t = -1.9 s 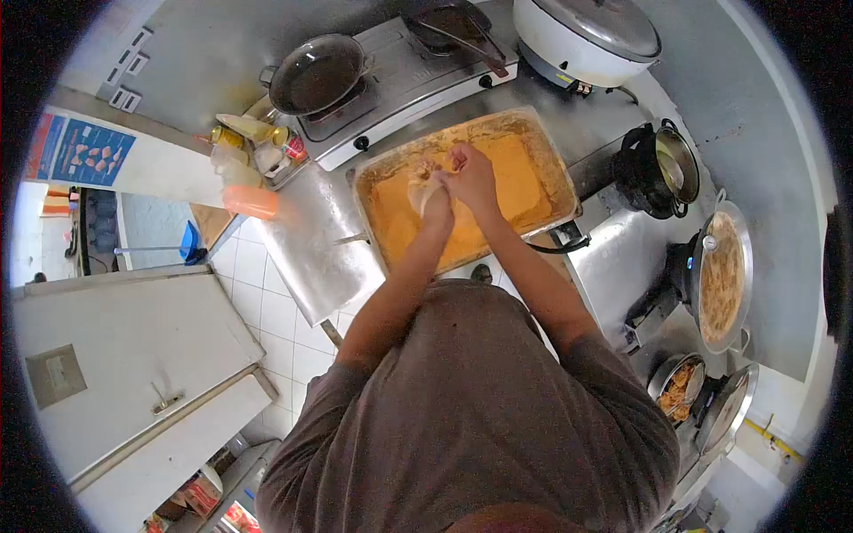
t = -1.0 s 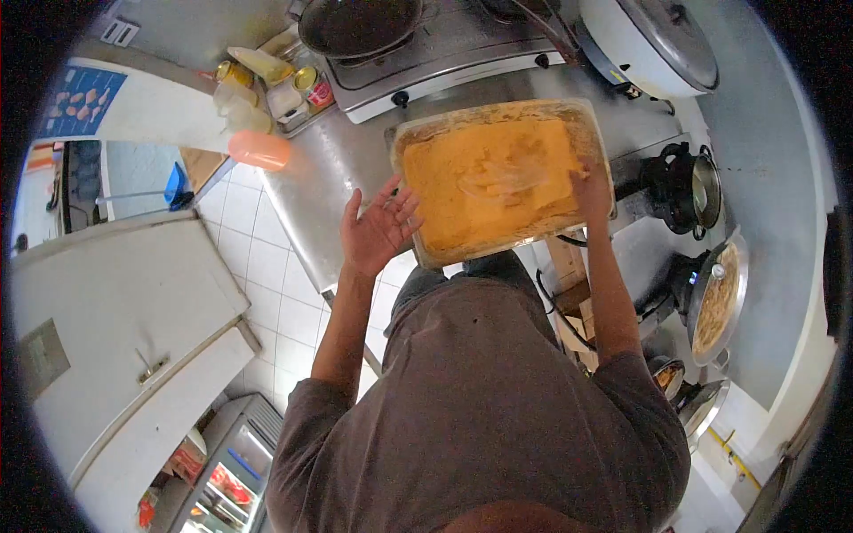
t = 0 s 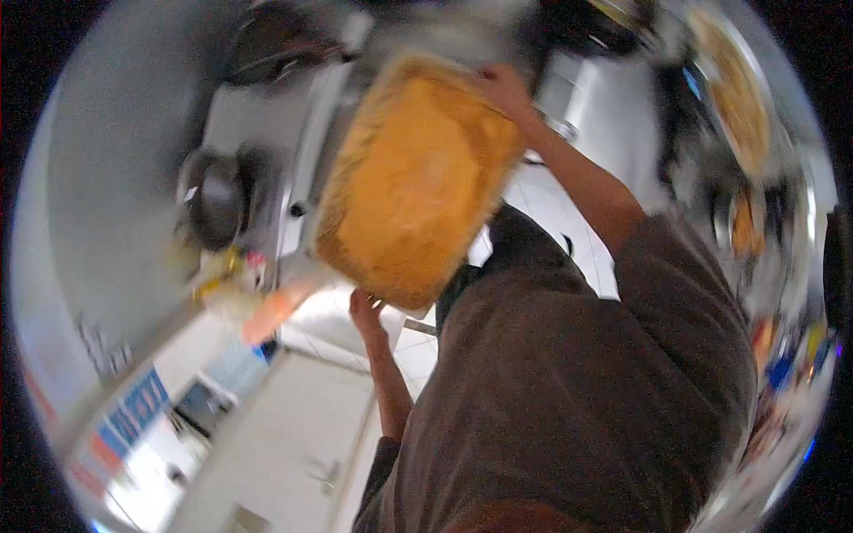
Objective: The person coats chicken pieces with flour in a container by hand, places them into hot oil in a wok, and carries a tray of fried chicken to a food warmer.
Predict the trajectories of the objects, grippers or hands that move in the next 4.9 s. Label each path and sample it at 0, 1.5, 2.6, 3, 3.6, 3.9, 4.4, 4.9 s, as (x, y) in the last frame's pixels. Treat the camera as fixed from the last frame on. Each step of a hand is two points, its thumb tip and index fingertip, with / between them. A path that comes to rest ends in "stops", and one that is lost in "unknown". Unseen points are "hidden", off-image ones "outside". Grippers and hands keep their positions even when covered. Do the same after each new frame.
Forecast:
metal tray of orange flour: (418, 184) (656, 440) (766, 355) (788, 319) (790, 301) (785, 291) (769, 274) (773, 276)
clear plastic bag: (424, 189) (647, 418) (756, 347) (781, 311) (783, 297) (779, 289) stops
translucent plastic lid: hidden (805, 280) (805, 280) (805, 280) (805, 280) (805, 280) (807, 273) (801, 263)
left hand: (360, 292)/(364, 285) (673, 389)/(663, 387) (770, 314)/(764, 315) (782, 301)/(778, 305) (783, 290)/(778, 292) (779, 294)/(774, 297) (772, 296)/(768, 295) (776, 300)/(773, 297)
right hand: (470, 84)/(477, 87) (644, 467)/(642, 462) (758, 381)/(756, 378) (790, 328)/(788, 325) (797, 303)/(793, 302) (792, 286)/(789, 284) (806, 275)/(807, 272) (804, 260)/(804, 258)

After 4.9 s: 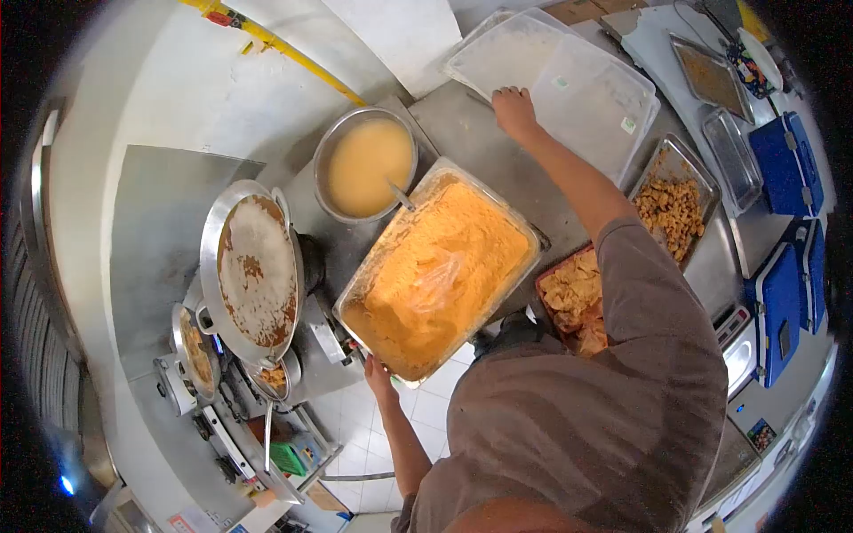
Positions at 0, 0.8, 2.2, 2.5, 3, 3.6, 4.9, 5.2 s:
metal tray of orange flour: (437, 270) (438, 274) (434, 284) (425, 304) (480, 351) (580, 72) (561, 87) (569, 97)
clear plastic bag: (435, 282) (435, 282) (435, 282) (436, 284) (510, 321) (566, 80) (557, 92) (571, 107)
translucent plastic lid: (553, 91) (545, 86) (539, 179) stops
left hand: (375, 354)/(378, 351) (373, 360)/(378, 354) (368, 360)/(376, 357) (368, 357)/(376, 356) (396, 357)/(411, 354) (464, 10)/(457, 29) (460, 124)/(492, 116) (495, 151)/(516, 143)
right hand: (502, 108)/(500, 101) (609, 140)/(626, 132) (568, 216)/(571, 216) (514, 220)/(524, 222) (671, 276)/(679, 271) (685, 167)/(680, 171) (631, 163)/(638, 156) (651, 167)/(653, 159)

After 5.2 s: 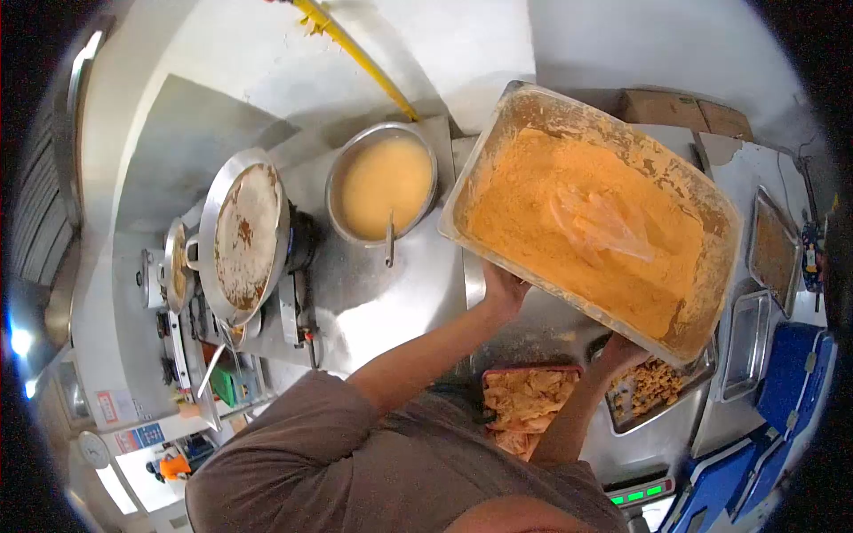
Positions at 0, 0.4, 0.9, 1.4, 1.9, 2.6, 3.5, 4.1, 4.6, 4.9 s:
metal tray of orange flour: (594, 221) (600, 245) (602, 227) stops
clear plastic bag: (600, 223) (610, 233) (628, 225) hidden hidden hidden hidden hidden hidden hidden
small mesh skimmer: hidden hidden hidden (210, 325) (213, 312) (157, 277) (221, 266) (209, 230) (190, 268) (183, 292)
large strainer of fried chicken: (240, 329) (240, 329) (240, 329) (240, 329) (240, 329) (240, 329) (240, 329) (240, 329) (240, 329) (228, 308)
left hand: (489, 240)/(521, 235) (503, 281)/(536, 265) (468, 381)/(490, 379) (313, 406)/(323, 401) (299, 464)/(306, 461) (264, 421)/(271, 417) (285, 413)/(291, 414) (218, 401)/(222, 399) (179, 384)/(177, 371) (216, 358)/(213, 343)
right hand: (648, 325)/(658, 314) (680, 328)/(676, 308) (622, 335)/(620, 325) (359, 393)/(361, 393) (240, 348)/(244, 346) (221, 370)/(223, 359) (219, 314)/(221, 302) (208, 273)/(209, 266) (202, 323)/(204, 309) (203, 346)/(205, 332)

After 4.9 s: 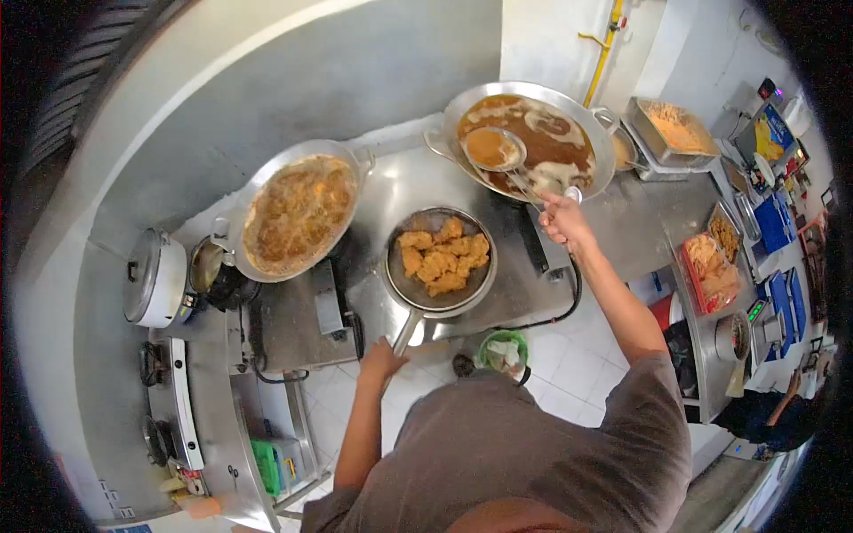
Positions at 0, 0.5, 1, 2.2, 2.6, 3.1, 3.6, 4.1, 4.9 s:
small mesh skimmer: (492, 148) (509, 151) (465, 180) (452, 241) (453, 181) (588, 118) (507, 131) (480, 107) (465, 207)
large strainer of fried chicken: (439, 259) (437, 261) (396, 264) (404, 279) (408, 278) (414, 278) (413, 275) (415, 276) (408, 279)
left hand: (410, 358)/(387, 343) (413, 338)/(406, 350) (367, 359)/(356, 374) (365, 363)/(354, 380) (373, 361)/(361, 378) (385, 363)/(376, 379) (392, 363)/(384, 379) (389, 363)/(382, 378) (383, 369)/(375, 385)
right hand: (550, 205)/(541, 193) (572, 214)/(563, 204) (541, 278)/(538, 261) (531, 323)/(520, 302) (541, 294)/(531, 268) (618, 159)/(613, 150) (550, 156)/(539, 148) (530, 144)/(522, 139) (557, 284)/(543, 264)

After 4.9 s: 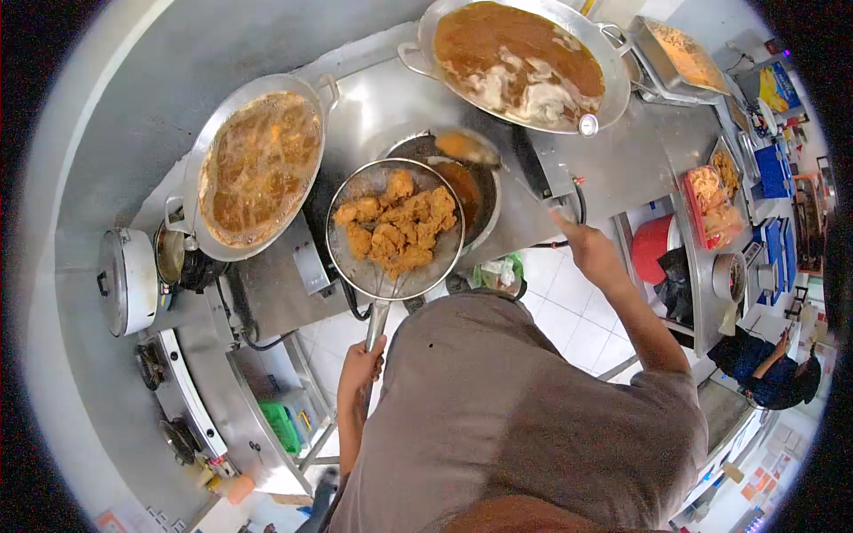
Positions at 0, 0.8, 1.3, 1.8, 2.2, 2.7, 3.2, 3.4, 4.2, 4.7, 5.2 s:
small mesh skimmer: (467, 147) (467, 137) (602, 36) (542, 89) (477, 75) (470, 65) (468, 159) (465, 171) (421, 160) (409, 186) (411, 175)
large strainer of fried chicken: (396, 228) (400, 228) (406, 228) (409, 225) (410, 226) (408, 225) (403, 227) (404, 226) (404, 217) (422, 203) (429, 189)
left hand: (385, 338)/(379, 357) (384, 338)/(376, 354) (394, 336)/(387, 354) (404, 335)/(398, 352) (400, 335)/(393, 354) (387, 335)/(380, 351) (374, 334)/(365, 349) (369, 332)/(361, 346) (370, 324)/(363, 338) (410, 303)/(404, 322) (373, 333)/(377, 328)
right hand: (576, 235)/(559, 211) (569, 237)/(559, 215) (655, 104)/(647, 85) (621, 105)/(599, 94) (580, 105)/(561, 94) (578, 128)/(562, 112) (570, 253)/(556, 228) (560, 272)/(543, 244) (519, 302)/(511, 270) (493, 294)/(480, 264) (484, 275)/(493, 244)

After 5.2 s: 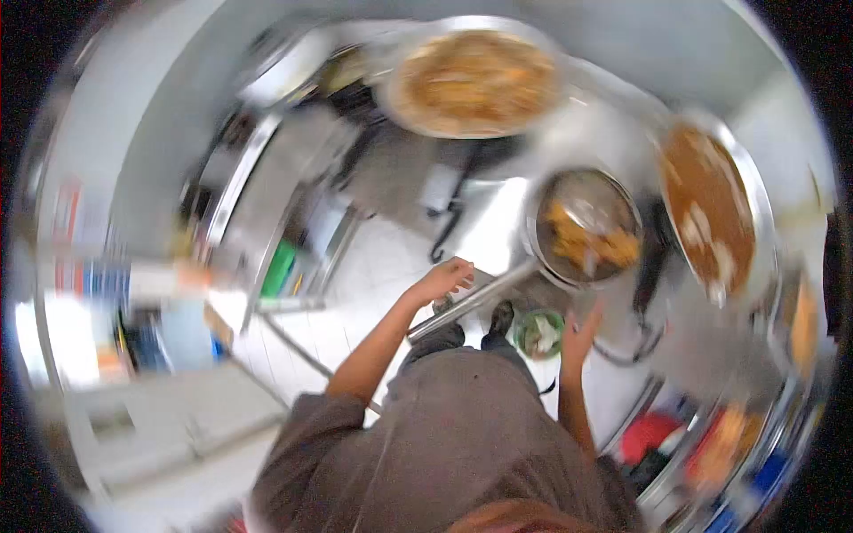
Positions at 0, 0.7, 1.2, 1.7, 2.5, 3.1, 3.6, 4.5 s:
left hand: (464, 271)/(464, 273) (356, 435)/(364, 441) (298, 410)/(303, 404) (151, 277)/(144, 276) (124, 247)/(120, 250) (123, 256)/(115, 254) stops
right hand: (571, 316)/(598, 303) (458, 357)/(467, 356) (385, 295)/(389, 297) (337, 268)/(338, 273) (298, 370)/(305, 368) (287, 361)/(293, 358) (284, 375)/(287, 369) (284, 369)/(291, 367)

